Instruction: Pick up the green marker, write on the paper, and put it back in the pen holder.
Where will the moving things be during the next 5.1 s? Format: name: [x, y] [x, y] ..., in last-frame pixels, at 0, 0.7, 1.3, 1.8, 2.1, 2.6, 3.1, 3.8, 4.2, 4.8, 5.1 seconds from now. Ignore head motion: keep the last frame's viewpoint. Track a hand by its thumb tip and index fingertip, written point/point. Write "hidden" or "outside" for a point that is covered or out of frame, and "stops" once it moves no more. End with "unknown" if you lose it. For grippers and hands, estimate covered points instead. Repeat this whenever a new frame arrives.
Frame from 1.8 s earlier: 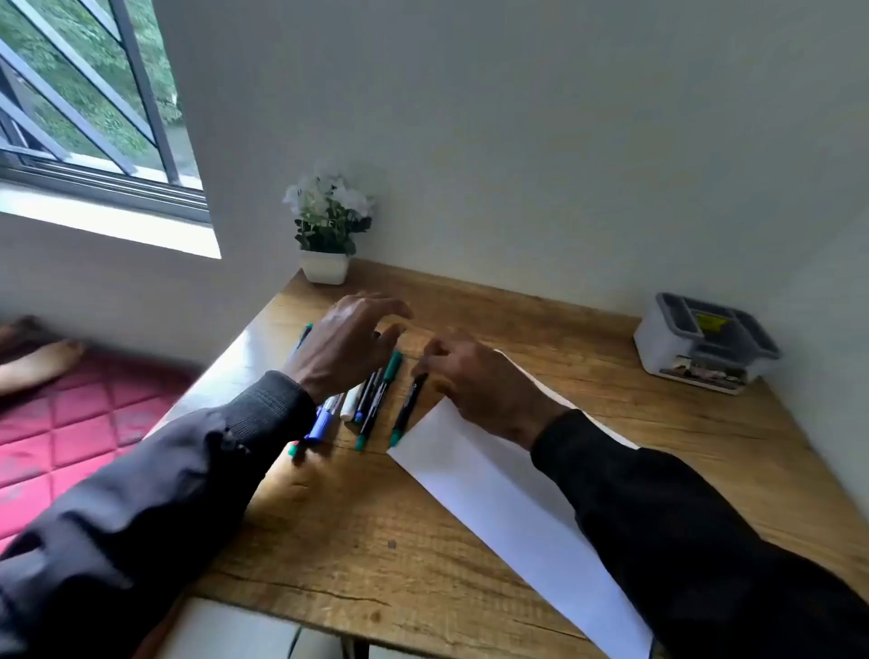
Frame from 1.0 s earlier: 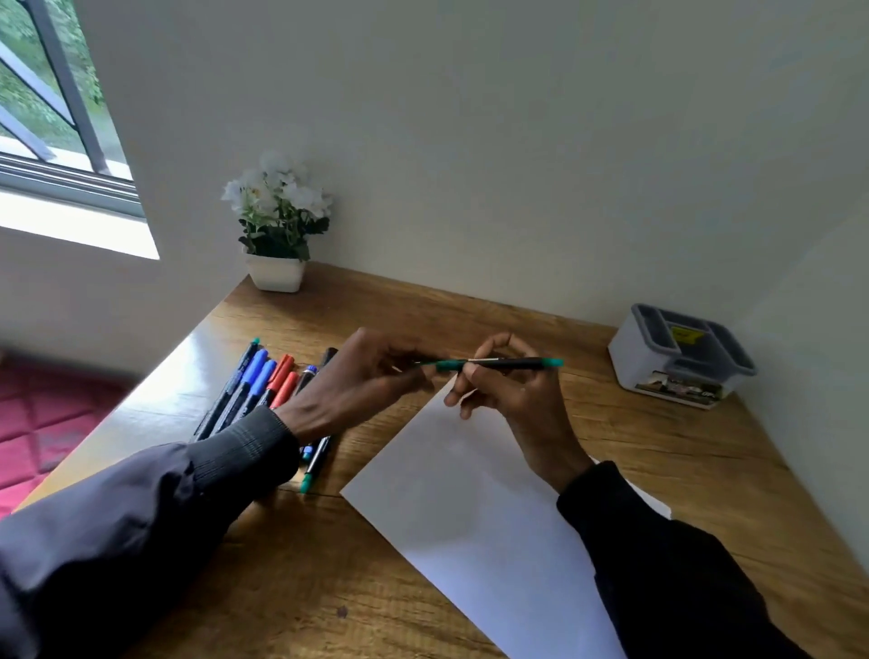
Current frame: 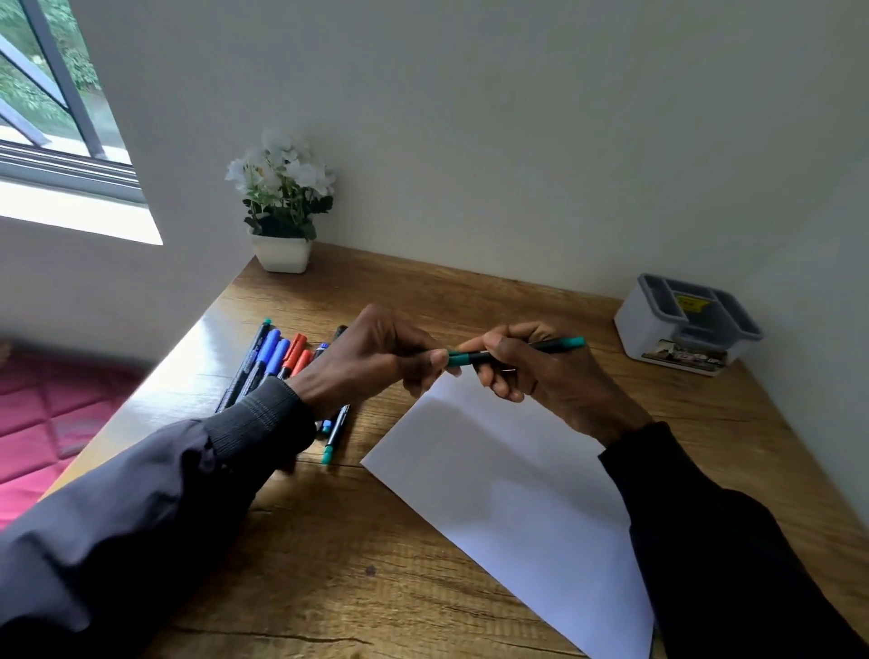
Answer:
green marker with black barrel: [500, 353] [536, 386] [525, 415] [504, 426] [487, 419] [481, 423] [479, 425] [483, 421] stops
green marker cap: [451, 359] [416, 348] [390, 389] [408, 381] stops
left hand: [442, 356]/[457, 367] [407, 357]/[414, 336] [411, 438]/[429, 399] [412, 424]/[427, 391] [410, 424]/[428, 388] [406, 423]/[431, 393] stops
right hand: [490, 338]/[462, 349] [489, 388]/[481, 386] [466, 415]/[463, 417] [443, 430]/[442, 437] [429, 427]/[430, 432] [422, 432]/[427, 438] [420, 440]/[425, 445] [424, 433]/[430, 440] [420, 434]/[426, 441] [421, 431]/[426, 439] [427, 429]/[434, 438]

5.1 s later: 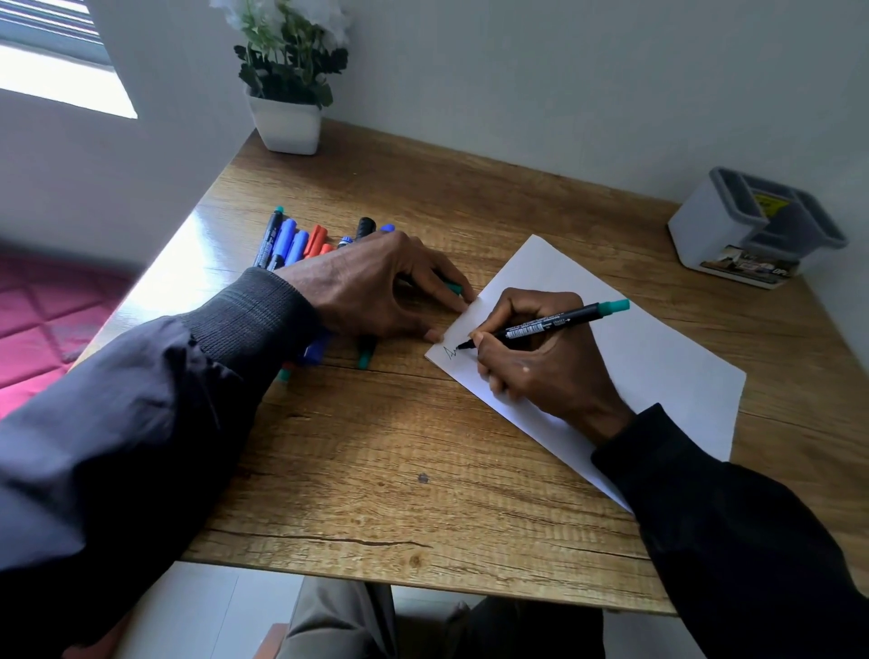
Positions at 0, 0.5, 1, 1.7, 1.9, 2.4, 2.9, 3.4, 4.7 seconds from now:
green marker with black barrel: [543, 325] [547, 321] [547, 322] [553, 321] [542, 332] [569, 306] [569, 304] [581, 290] [530, 251]
green marker cap: [452, 288] [451, 287] [451, 288] [452, 288] [452, 288] [446, 281] [413, 241] [422, 246] [460, 247]
left hand: [445, 328]/[473, 299] [443, 327]/[472, 294] [442, 328]/[472, 295] [445, 330]/[474, 299] [444, 329]/[473, 299] [449, 316]/[470, 297] [425, 254]/[442, 230] [434, 258]/[442, 241] [472, 260]/[475, 240]
right hand: [474, 335]/[484, 345] [478, 328]/[488, 342] [477, 327]/[487, 340] [482, 329]/[493, 345] [471, 347]/[481, 357] [505, 305]/[505, 315] [504, 304]/[501, 310] [524, 286]/[506, 291] [550, 236]/[539, 244]

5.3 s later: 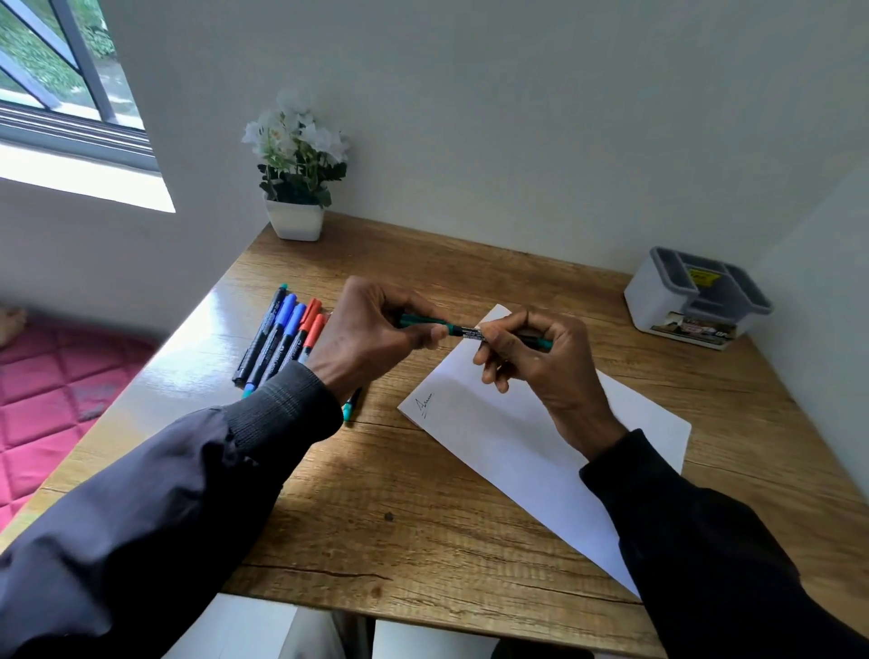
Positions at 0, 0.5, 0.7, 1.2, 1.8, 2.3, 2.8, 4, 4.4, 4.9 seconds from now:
green marker with black barrel: [475, 333] [507, 322] [573, 301] [721, 229] [688, 237] [677, 246] [683, 240] stops
green marker with black barrel: [350, 406] [350, 406] [350, 406] hidden hidden hidden hidden [369, 376] [489, 276] [513, 315]
green marker cap: [424, 323] [494, 280] [583, 255] [754, 194] [704, 213] [691, 228] [697, 224] stops
left hand: [444, 334]/[444, 320] [489, 297]/[482, 282] [507, 288]/[500, 277] [511, 303]/[507, 289] [538, 275]/[533, 269] [546, 274]/[541, 268] [510, 268]/[507, 262] [330, 283]/[333, 273] [411, 301]/[416, 282] [452, 316]/[460, 302]
right hand: [489, 328]/[484, 335] [496, 331]/[494, 308] [562, 304]/[584, 254] [725, 223]/[739, 214] [685, 237]/[697, 234] [671, 248]/[688, 245] [697, 239]/[709, 234] [396, 355]/[380, 351] [474, 297]/[467, 299] [498, 296]/[476, 309]

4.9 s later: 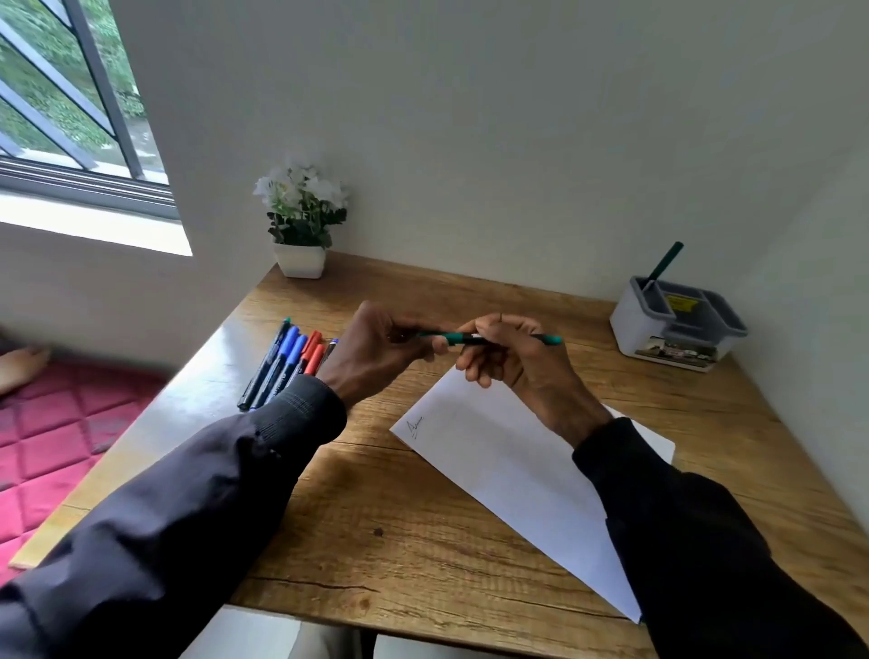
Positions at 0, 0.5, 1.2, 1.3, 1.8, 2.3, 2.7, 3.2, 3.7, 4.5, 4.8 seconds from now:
green marker with black barrel: [485, 338] [501, 334] [492, 394] [495, 399] [497, 379] [491, 388] [490, 393] stops
green marker cap: [437, 336] [429, 336] [409, 361] [407, 367] stops
left hand: [439, 343]/[446, 330] [415, 337]/[416, 341] [413, 375]/[431, 362] [414, 381]/[433, 369] [420, 388]/[437, 374] [426, 404]/[437, 374] [425, 398]/[435, 369] stops
right hand: [480, 323]/[460, 336] [505, 322]/[467, 328] [449, 398]/[449, 407] [447, 404]/[449, 408] [450, 392]/[453, 396] [444, 400]/[450, 405] [443, 402]/[452, 412] [443, 401]/[453, 412] [440, 401]/[450, 412] [441, 406]/[450, 414] [440, 400]/[444, 408]

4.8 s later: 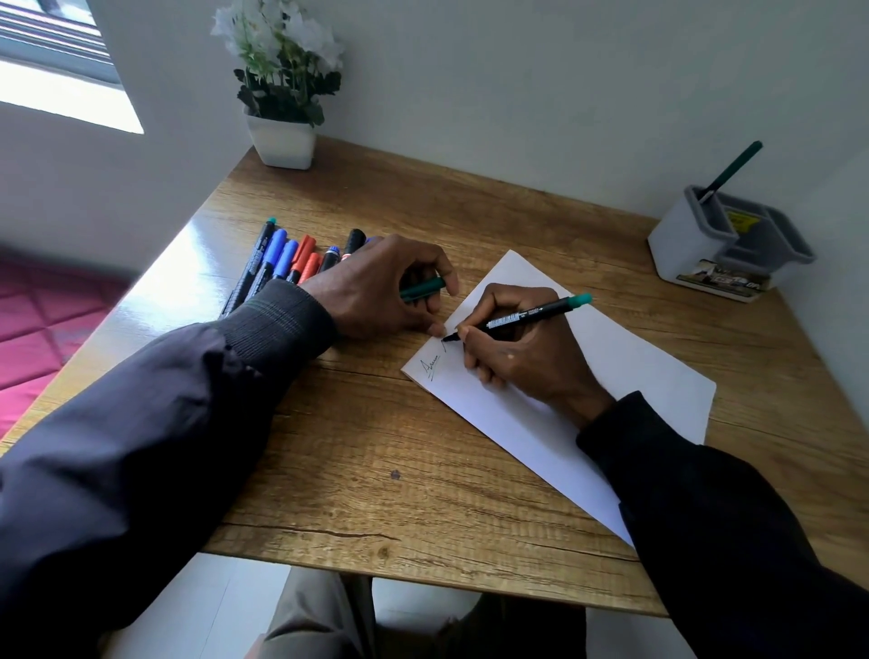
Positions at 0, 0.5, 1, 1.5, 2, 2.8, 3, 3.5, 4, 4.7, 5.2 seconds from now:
green marker with black barrel: [517, 318] [525, 318] [526, 318] [525, 317] [528, 314] [529, 318] [523, 325] [527, 319] [526, 322] [556, 296] [555, 286]
green marker cap: [422, 288] [421, 287] [421, 288] [422, 287] [421, 287] [421, 288] [421, 287] [422, 288] [422, 288] [418, 270] [430, 261]
left hand: [444, 325]/[456, 286] [445, 324]/[455, 283] [444, 325]/[456, 286] [445, 321]/[456, 286] [446, 322]/[457, 284] [446, 324]/[459, 285] [445, 323]/[457, 286] [446, 324]/[458, 286] [447, 322]/[458, 286] [436, 282]/[460, 266] [447, 276]/[457, 264]
right hand: [462, 326]/[468, 336] [469, 330]/[479, 340] [473, 330]/[481, 341] [470, 329]/[479, 339] [471, 321]/[479, 331] [472, 331]/[483, 340] [461, 342]/[473, 348] [470, 333]/[481, 344] [470, 339]/[484, 348] [507, 285]/[489, 290] [530, 267]/[503, 264]

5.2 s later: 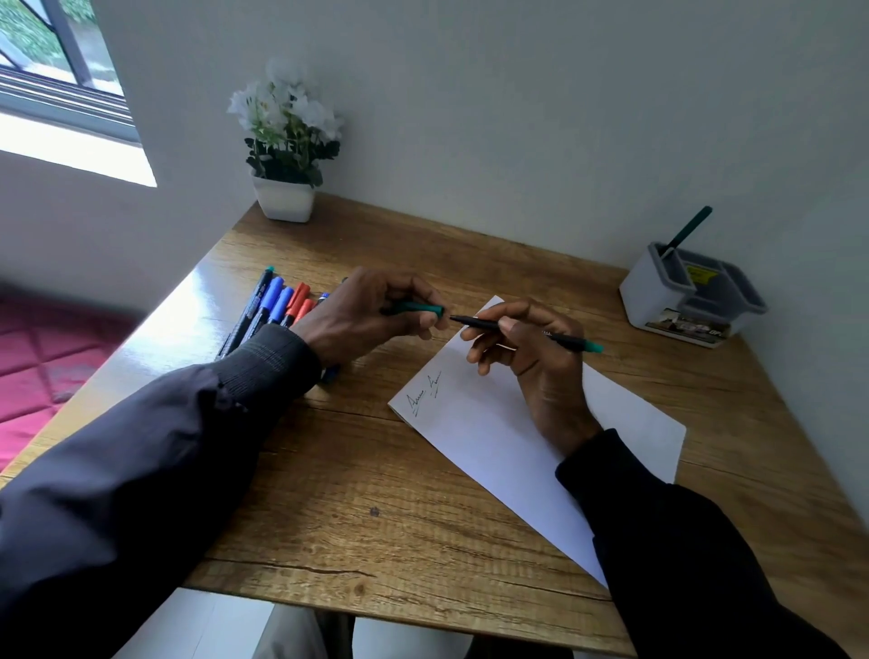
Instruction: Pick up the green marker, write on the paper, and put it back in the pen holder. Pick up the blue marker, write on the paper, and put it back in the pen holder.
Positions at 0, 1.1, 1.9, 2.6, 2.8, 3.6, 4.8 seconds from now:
green marker with black barrel: [527, 333] [499, 314] [548, 279] [750, 215] [734, 222] [691, 242] [683, 239]
green marker cap: [414, 308] [437, 307] [504, 268] [797, 183] [773, 193] [698, 225] [692, 224]
left hand: [429, 322]/[439, 312] [448, 301]/[457, 305] [532, 270]/[523, 285] [508, 228]/[507, 265] [501, 234]/[502, 268] [490, 222]/[490, 254] [319, 233]/[330, 248]
right hand: [504, 316]/[479, 312] [483, 304]/[475, 301] [522, 284]/[526, 260] [741, 207]/[746, 210] [725, 215]/[726, 223] [692, 235]/[696, 233] [376, 328]/[342, 310]

